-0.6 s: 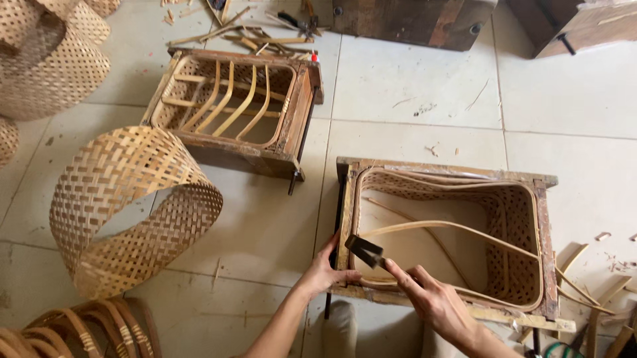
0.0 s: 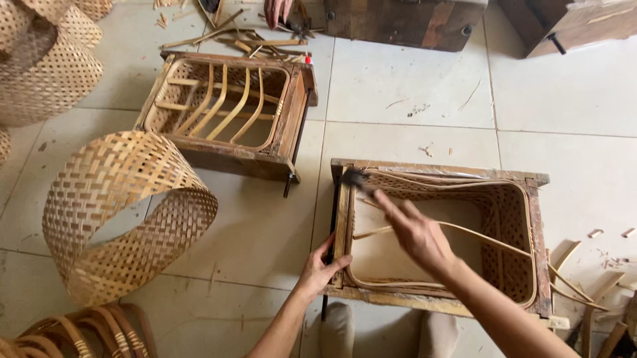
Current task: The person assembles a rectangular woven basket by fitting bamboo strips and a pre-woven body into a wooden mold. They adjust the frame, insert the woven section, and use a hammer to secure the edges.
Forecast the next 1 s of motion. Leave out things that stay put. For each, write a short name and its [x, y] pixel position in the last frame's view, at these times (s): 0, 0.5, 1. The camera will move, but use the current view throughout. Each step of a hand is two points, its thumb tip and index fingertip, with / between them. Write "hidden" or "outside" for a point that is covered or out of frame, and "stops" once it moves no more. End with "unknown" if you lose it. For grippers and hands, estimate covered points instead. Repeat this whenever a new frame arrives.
dark metal hammering tool: [364, 188] [578, 271] hidden
left hand: [349, 258]/[338, 233] [384, 279]/[381, 244] [428, 302]/[440, 265]
right hand: [395, 222]/[382, 192] [559, 299]/[583, 291] unknown

